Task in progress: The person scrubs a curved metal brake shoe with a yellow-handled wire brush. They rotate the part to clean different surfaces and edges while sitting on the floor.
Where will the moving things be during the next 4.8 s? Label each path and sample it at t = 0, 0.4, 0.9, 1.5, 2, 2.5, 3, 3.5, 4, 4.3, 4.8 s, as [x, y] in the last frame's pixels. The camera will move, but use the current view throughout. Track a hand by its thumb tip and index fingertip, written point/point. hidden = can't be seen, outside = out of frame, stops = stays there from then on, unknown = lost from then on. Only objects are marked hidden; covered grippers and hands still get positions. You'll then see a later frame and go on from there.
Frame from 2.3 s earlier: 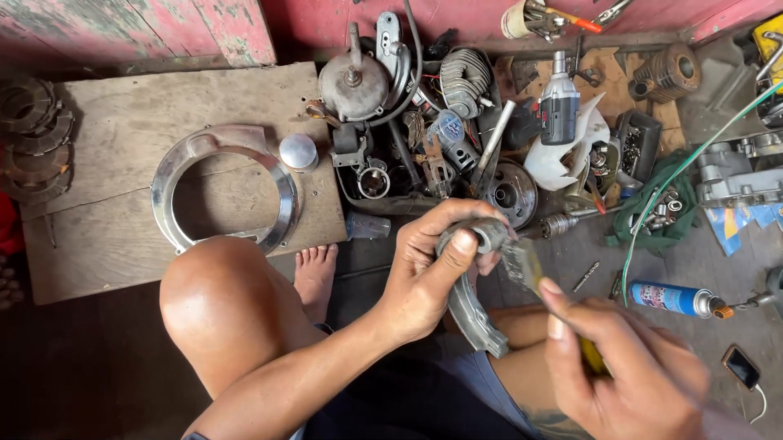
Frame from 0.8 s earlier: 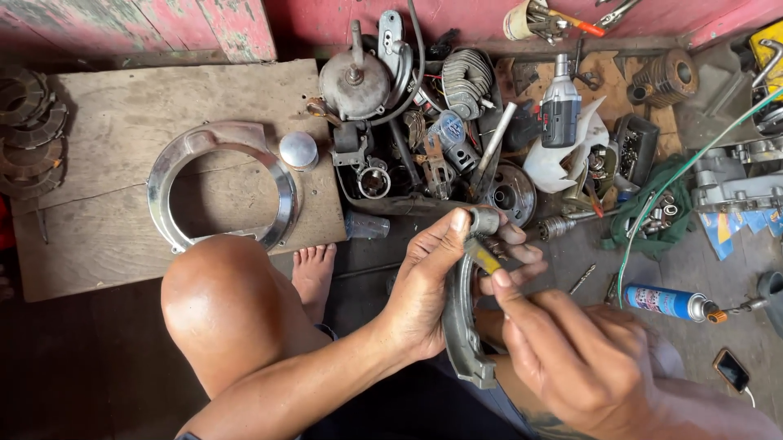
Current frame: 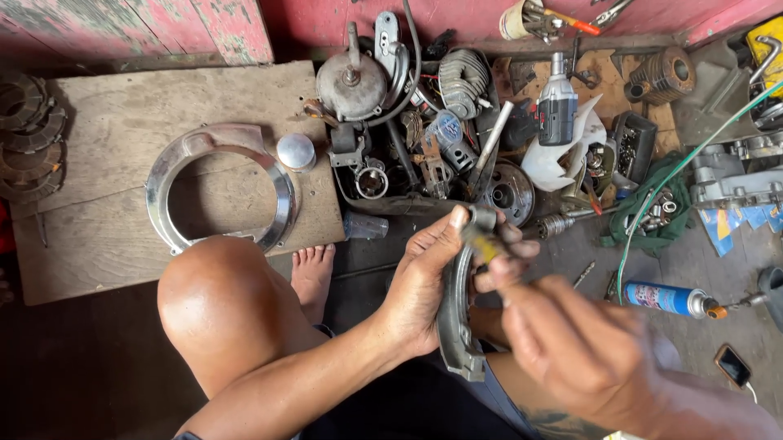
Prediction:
curved metal brake shoe: [455, 299] [454, 300] [457, 293] [465, 297] [468, 293] [469, 289] [475, 308] [505, 268] [469, 288] [472, 292] [476, 295]
yellow-handled wire brush: [494, 254] [483, 257] [508, 235] [502, 254] [511, 244] [504, 245] [536, 249] [592, 218] [517, 262] [521, 253] [526, 254]
left hand: [462, 212]/[503, 220] [467, 219]/[504, 219] [465, 208]/[506, 221] [465, 214]/[503, 228] [468, 212]/[510, 223] [462, 210]/[504, 215] [479, 223]/[514, 246] [510, 162]/[550, 180] [460, 199]/[489, 206] [465, 209]/[489, 204] [469, 211]/[496, 216]
right hand: [515, 299]/[499, 276] [505, 296]/[503, 284] [523, 275]/[517, 254] [500, 296]/[509, 273] [511, 274]/[521, 255] [491, 291]/[505, 268] [526, 265]/[540, 245] [580, 235]/[593, 195] [516, 286]/[511, 260] [521, 275]/[520, 251] [524, 275]/[524, 259]

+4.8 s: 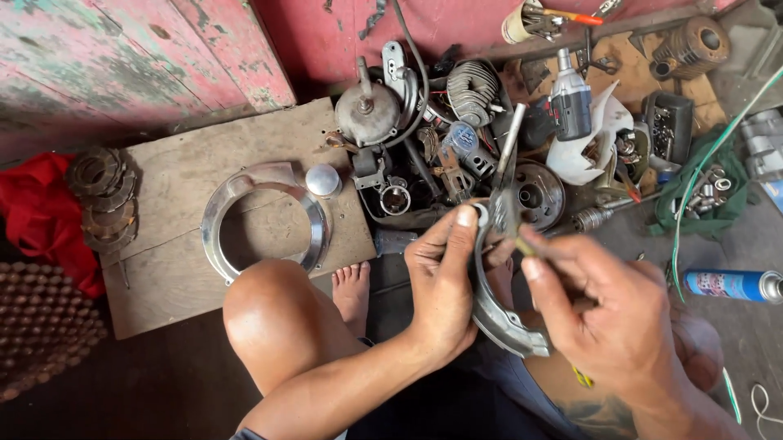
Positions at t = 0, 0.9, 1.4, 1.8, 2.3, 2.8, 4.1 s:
curved metal brake shoe: [485, 293] [488, 294] [490, 304] [496, 323] [518, 290] [525, 292] [498, 289]
yellow-handled wire brush: [527, 249] [520, 274] [548, 257] [582, 263] [621, 266] [603, 294] [620, 282]
left hand: [469, 216]/[496, 217] [474, 209]/[508, 215] [481, 220]/[509, 213] [526, 260]/[543, 243] [535, 301]/[537, 264] [542, 303]/[552, 269] [524, 287]/[523, 266]
right hand: [526, 269]/[527, 255] [530, 294]/[523, 275] [550, 274]/[544, 261] [586, 278]/[585, 255] [625, 282]/[610, 254] [598, 296]/[596, 284] [616, 284]/[612, 273]

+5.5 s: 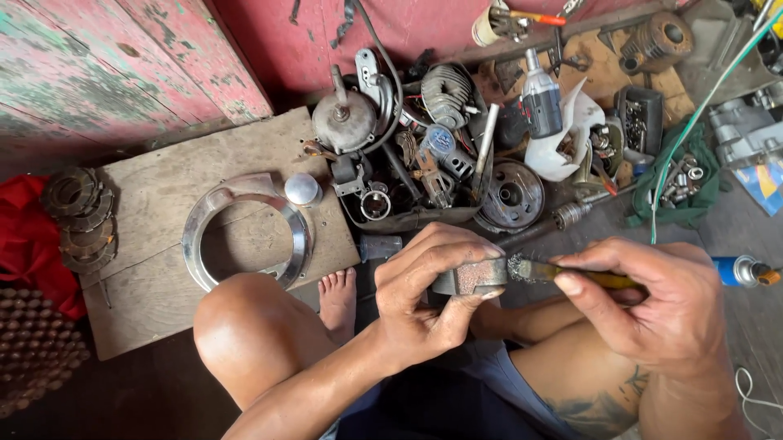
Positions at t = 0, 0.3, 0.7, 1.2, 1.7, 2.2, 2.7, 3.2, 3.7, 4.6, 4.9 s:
curved metal brake shoe: [465, 279] [462, 278] [458, 275] [459, 284] [457, 277] [461, 279] [454, 268] [451, 258] [454, 261] [444, 281] [449, 288]
yellow-handled wire brush: [573, 276] [567, 288] [568, 272] [558, 284] [560, 275] [557, 277] [538, 274] [539, 274] [550, 280] [569, 255] [575, 282]
left hand: [494, 282]/[488, 253] [486, 281]/[488, 251] [484, 276]/[482, 251] [486, 288]/[484, 262] [484, 285]/[486, 255] [491, 289]/[489, 260] [478, 262]/[465, 225] [472, 251]/[450, 195] [457, 243]/[461, 206] [432, 270]/[446, 252] [418, 299]/[447, 265]
right hand: [560, 276]/[561, 268] [548, 291]/[548, 279] [550, 273]/[553, 265] [544, 285]/[544, 278] [547, 276]/[551, 278] [548, 281]/[554, 283] [502, 339]/[516, 279] [491, 305]/[513, 295] [520, 330]/[515, 271] [577, 256]/[559, 241] [576, 279]/[572, 252]

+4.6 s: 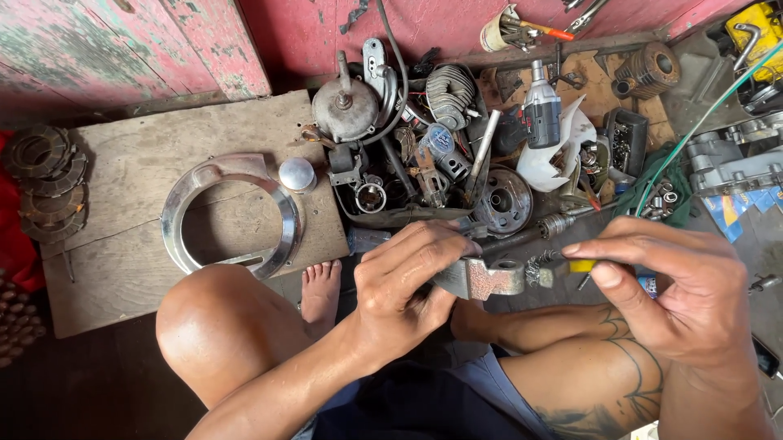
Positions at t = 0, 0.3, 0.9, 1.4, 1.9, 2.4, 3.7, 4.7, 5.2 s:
curved metal brake shoe: [471, 280] [482, 288] [496, 290] [497, 292] [496, 289] [482, 267] [458, 220] [445, 203] [436, 214]
yellow-handled wire brush: [585, 265] [590, 292] [582, 312] [584, 316] [590, 299] [564, 271] [552, 195] [551, 195] [546, 197]
left hand: [462, 267]/[473, 252] [457, 295]/[474, 265] [493, 267]/[492, 272] [501, 265]/[494, 274] [483, 276]/[493, 269] [485, 269]/[483, 251] [443, 226]/[460, 195] [435, 212]/[455, 178] [437, 220]/[447, 196]
right hand: [595, 267]/[574, 252] [592, 289]/[589, 263] [582, 312]/[580, 289] [589, 324]/[588, 298] [596, 293]/[595, 276] [565, 277]/[565, 253] [534, 198]/[535, 190] [537, 193]/[534, 190] [535, 200]/[535, 190]

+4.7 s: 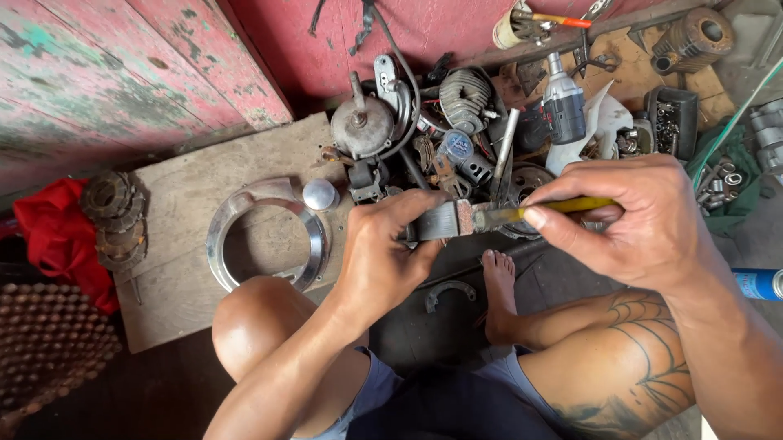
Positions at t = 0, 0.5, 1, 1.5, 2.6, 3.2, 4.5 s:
curved metal brake shoe: [440, 221] [431, 233] [431, 235] [431, 238] [433, 230] [427, 224] [427, 234]
yellow-handled wire brush: [544, 209] [543, 210] [543, 207] [538, 211] [531, 205] [532, 205] [507, 224]
left hand: [432, 230]/[448, 197] [433, 239]/[441, 215] [428, 240]/[436, 216] [442, 240]/[443, 226] [458, 235]/[448, 219] [456, 225]/[439, 212] [455, 230]/[442, 212]
right hand: [528, 209]/[527, 204] [531, 213]/[531, 203] [533, 206]/[534, 201] [542, 209]/[538, 209] [533, 205]/[535, 201] [535, 207]/[532, 205] [513, 222]/[510, 234]

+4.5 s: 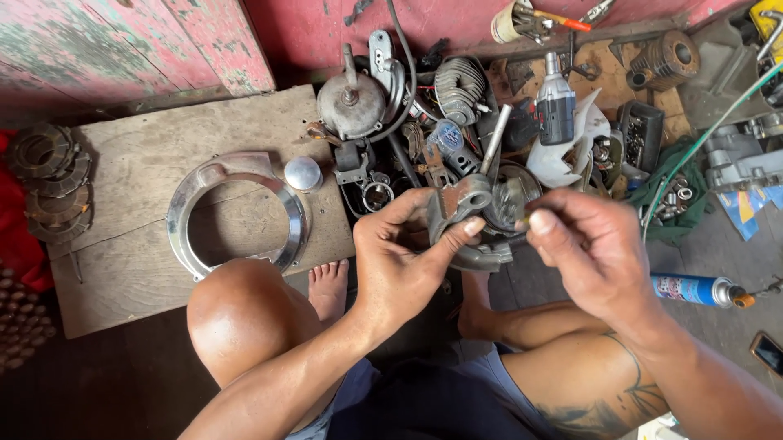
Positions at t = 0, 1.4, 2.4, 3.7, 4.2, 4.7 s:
curved metal brake shoe: [445, 226] [456, 266] [454, 267] [455, 268] [451, 269] [446, 226]
yellow-handled wire brush: [526, 221] [526, 223] [522, 237] [525, 237] [551, 220] [529, 241]
left hand: [478, 223]/[463, 203] [471, 213]/[481, 251] [474, 219]/[480, 252] [469, 216]/[470, 253] [474, 222]/[482, 224] [464, 225]/[443, 198]
right hand: [536, 219]/[525, 232] [540, 244]/[533, 262] [535, 259]/[536, 275] [541, 255]/[555, 277] [571, 238]/[557, 268] [545, 262]/[530, 285]

